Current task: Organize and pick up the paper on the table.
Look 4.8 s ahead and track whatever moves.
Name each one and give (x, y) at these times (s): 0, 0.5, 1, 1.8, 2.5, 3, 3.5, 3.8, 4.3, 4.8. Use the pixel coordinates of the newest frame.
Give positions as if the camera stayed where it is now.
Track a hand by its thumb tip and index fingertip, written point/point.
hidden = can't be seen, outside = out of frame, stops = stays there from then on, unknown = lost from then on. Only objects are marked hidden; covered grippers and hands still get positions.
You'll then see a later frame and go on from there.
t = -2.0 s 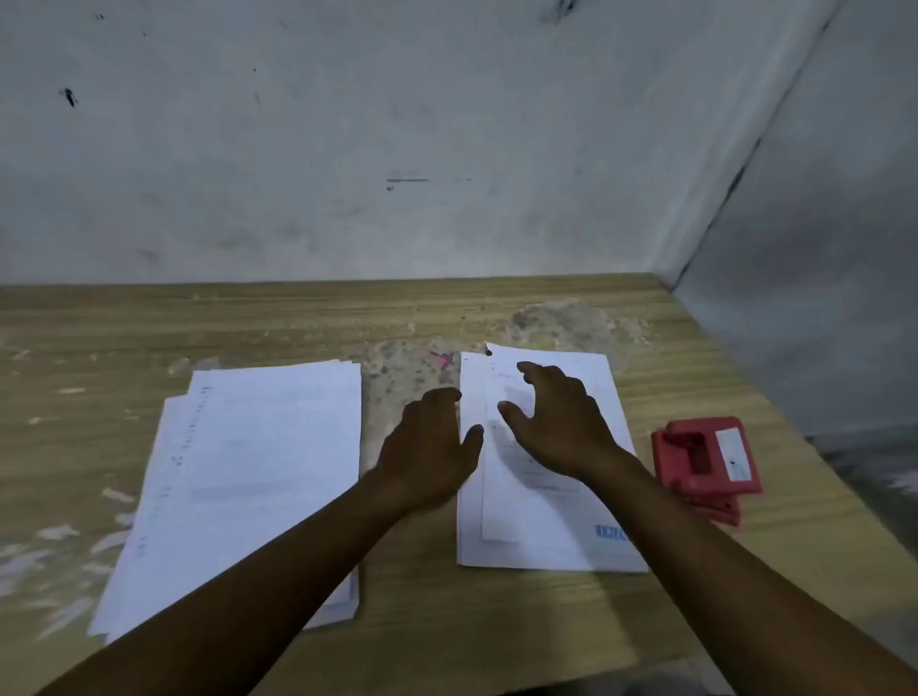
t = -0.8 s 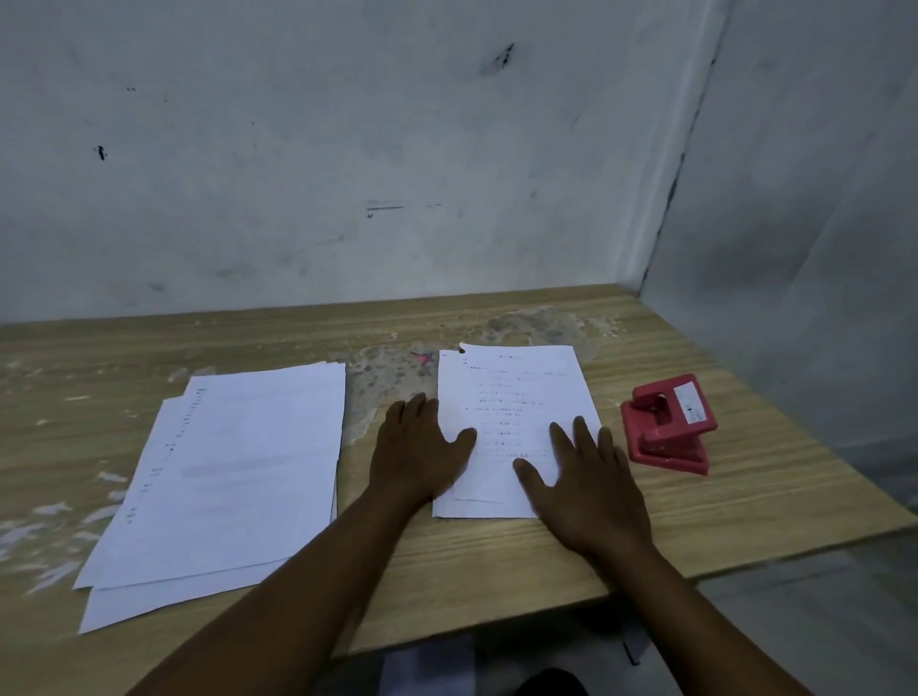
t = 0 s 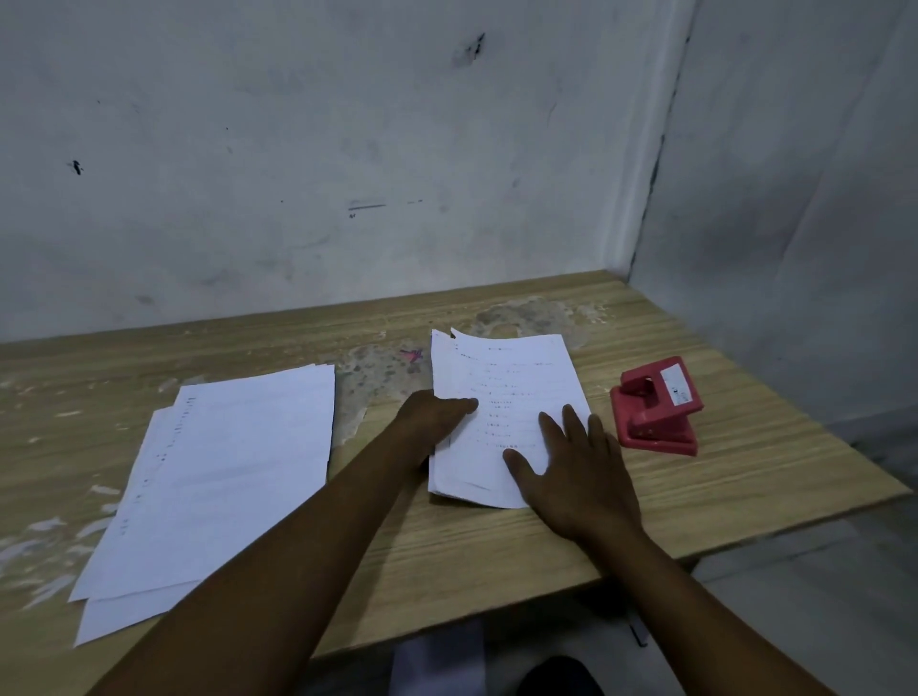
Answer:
printed paper stack with blue REJECTED stamp: (508, 412) (477, 399) (455, 364) (443, 306) (452, 355) (433, 322) (465, 323) (459, 321) (466, 383) (467, 383)
left hand: (473, 401)/(461, 406) (431, 408)/(420, 393) (399, 379)/(395, 362) (361, 318)/(363, 300) (381, 348)/(368, 336) (374, 279)/(371, 280) (327, 288)/(295, 255) (333, 324)/(326, 305) (366, 400)/(344, 383) (356, 402)/(345, 379)
right hand: (510, 446)/(546, 405) (536, 417)/(562, 389) (515, 330)/(512, 334) (521, 293)/(517, 277) (516, 344)/(513, 324) (531, 256)/(575, 183) (574, 278)/(569, 268) (571, 300)/(564, 287) (567, 397)/(562, 374) (567, 414)/(560, 396)

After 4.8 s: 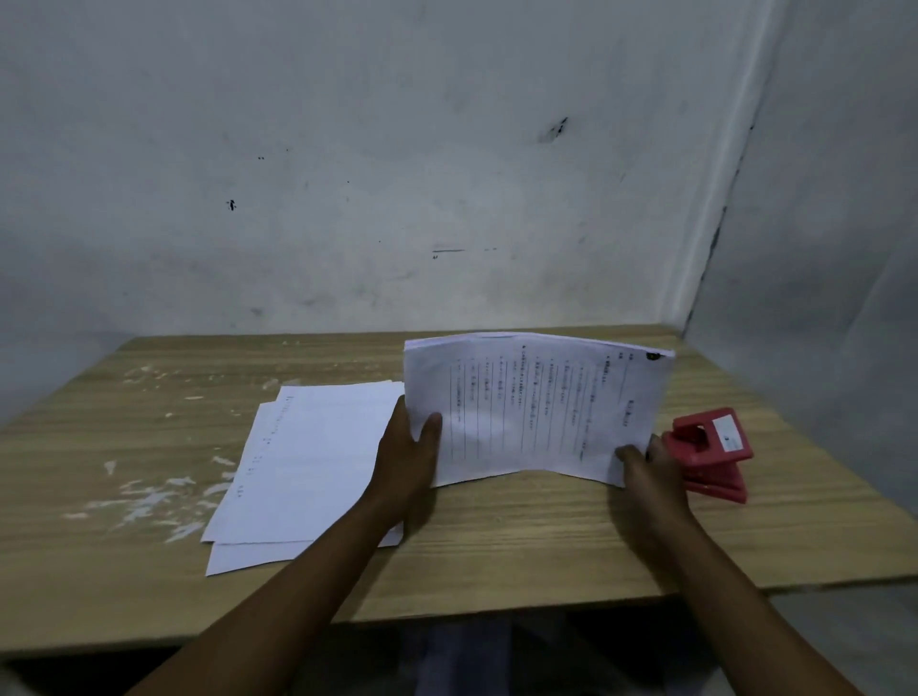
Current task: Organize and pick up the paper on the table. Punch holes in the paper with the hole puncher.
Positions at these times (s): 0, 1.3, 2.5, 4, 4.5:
printed paper stack with blue REJECTED stamp: (534, 406) (564, 350) (523, 421) (520, 448) (522, 449)
red hole puncher: (707, 452) (707, 452) (707, 452) (641, 441) (655, 436)
left hand: (440, 409)/(431, 390) (493, 369)/(494, 362) (479, 421)/(477, 407) (475, 451)/(488, 444) (480, 444)/(480, 443)
right hand: (621, 446)/(615, 429) (619, 364)/(615, 343) (692, 389)/(689, 380) (650, 411)/(644, 417) (687, 419)/(651, 451)

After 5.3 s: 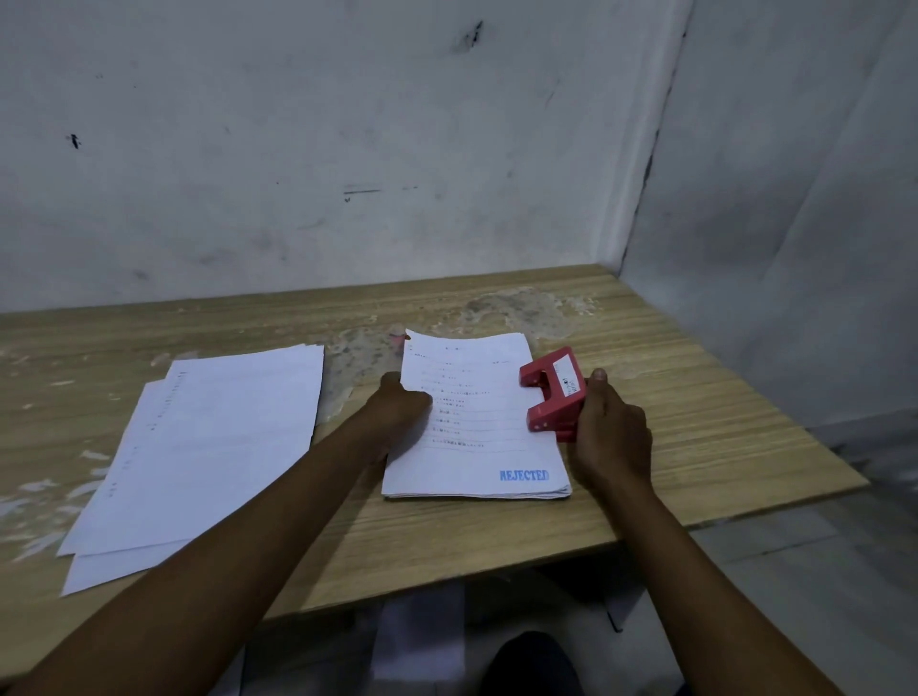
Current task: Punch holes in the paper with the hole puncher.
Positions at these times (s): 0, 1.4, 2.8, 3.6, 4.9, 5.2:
right hand: (607, 370)/(574, 399) (604, 369)/(574, 413) (516, 317)/(522, 333) (538, 329)/(528, 356) (522, 364)/(529, 361) (537, 304)/(545, 315)

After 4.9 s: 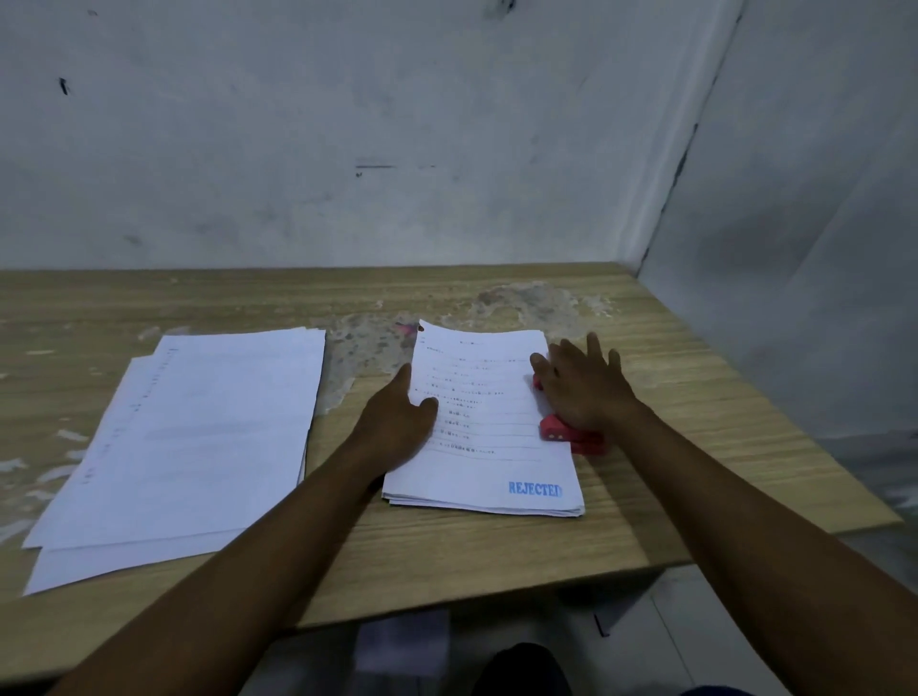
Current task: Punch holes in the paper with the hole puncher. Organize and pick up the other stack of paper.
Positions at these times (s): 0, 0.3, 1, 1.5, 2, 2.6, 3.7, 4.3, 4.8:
printed paper stack with blue REJECTED stamp: (483, 416) (484, 416) (479, 410) (481, 411) (479, 410) (444, 412) (416, 423) (416, 415) (416, 415)
left hand: (430, 396)/(430, 367) (433, 397)/(430, 372) (425, 394)/(419, 363) (425, 396)/(416, 358) (417, 393)/(406, 348) (390, 393)/(381, 348) (381, 422)/(348, 380) (332, 399)/(302, 362) (147, 443)/(91, 433)
right hand: (538, 366)/(544, 362) (563, 303)/(567, 315) (627, 393)/(603, 391) (610, 404)/(586, 406) (597, 414)/(582, 413) (598, 413)/(586, 414) (601, 412)/(585, 415) (664, 407)/(662, 382) (333, 406)/(336, 407)

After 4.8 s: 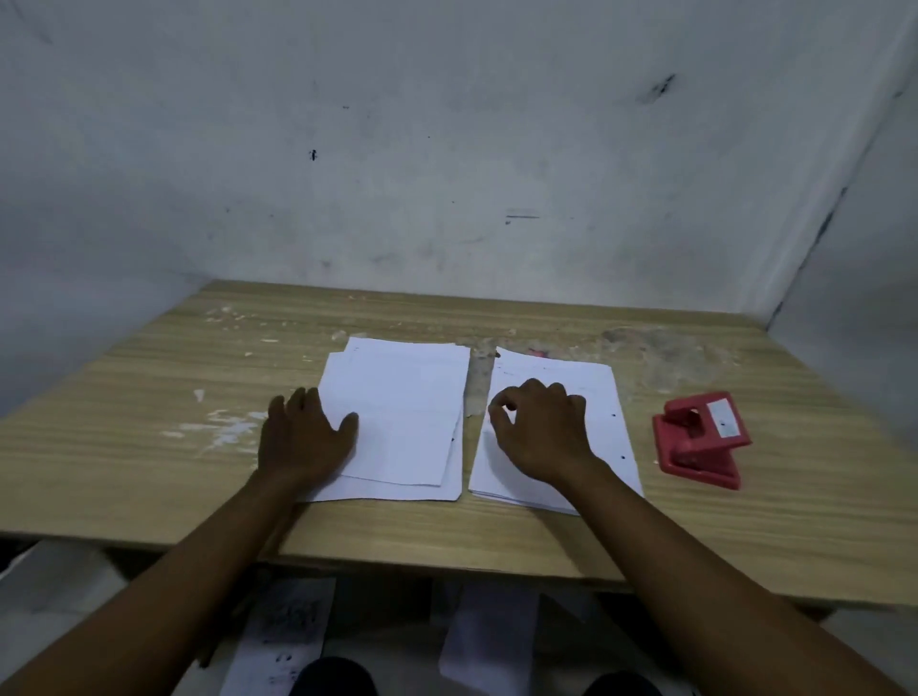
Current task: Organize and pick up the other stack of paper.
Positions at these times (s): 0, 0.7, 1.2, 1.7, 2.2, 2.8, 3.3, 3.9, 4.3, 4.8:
plain white paper stack: (393, 416) (393, 416) (381, 416) (382, 415) (376, 362) (371, 328) (365, 327) (362, 328) (337, 316) (341, 336)
left hand: (355, 413)/(311, 401) (359, 424)/(311, 395) (370, 429)/(311, 394) (367, 426)/(312, 395) (323, 370)/(309, 378) (303, 313)/(296, 307) (302, 295)/(297, 288) (300, 342)/(299, 322) (277, 268)/(276, 273) (202, 274)/(186, 261)
right hand: (498, 403)/(494, 406) (447, 422)/(464, 408) (434, 417)/(452, 415) (425, 404)/(441, 405) (434, 364)/(433, 341) (436, 313)/(444, 283) (430, 297)/(438, 285) (423, 338)/(428, 323) (430, 266)/(452, 232) (455, 290)/(453, 277)

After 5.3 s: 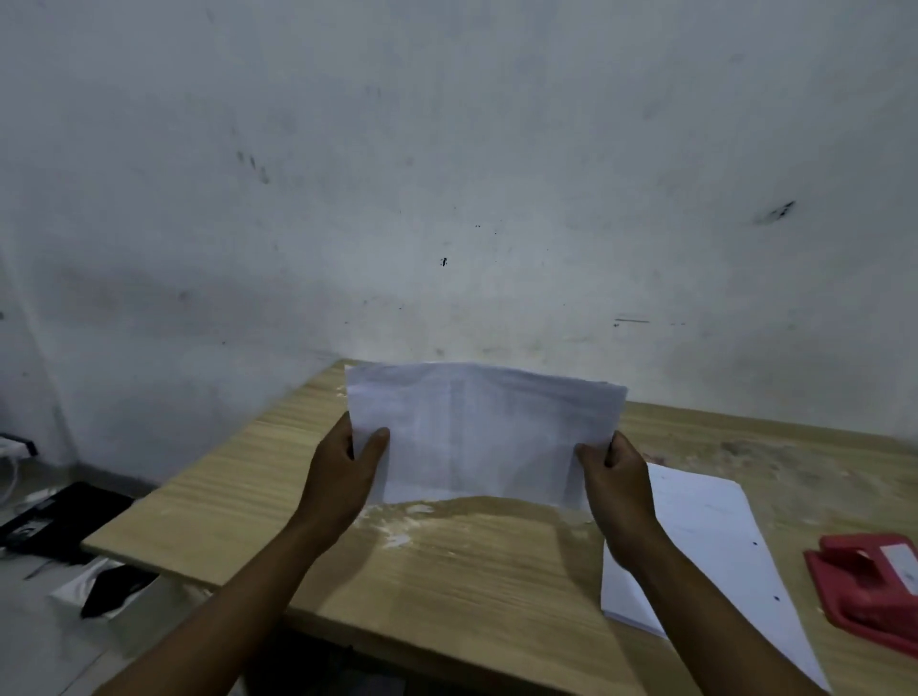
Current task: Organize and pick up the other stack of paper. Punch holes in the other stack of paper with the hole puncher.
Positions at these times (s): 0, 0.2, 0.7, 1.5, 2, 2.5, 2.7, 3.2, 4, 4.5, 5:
plain white paper stack: (483, 436) (475, 466) (469, 466) (535, 374) (513, 412) (503, 428) (507, 423) (614, 483) (706, 529) (727, 541) (745, 554)
left hand: (384, 428)/(378, 402) (383, 466)/(376, 451) (370, 486)/(372, 470) (360, 411)/(419, 414) (449, 420)/(450, 410) (448, 449)/(446, 435) (449, 436)/(448, 417) (566, 458)/(567, 451) (663, 503)/(657, 501) (682, 513)/(684, 510) (698, 525)/(699, 524)
right hand: (584, 438)/(581, 428) (569, 476)/(567, 471) (561, 495)/(555, 495) (587, 406)/(582, 385) (576, 431)/(567, 408) (566, 460)/(559, 444) (570, 461)/(561, 449) (702, 506)/(675, 490) outside outside outside

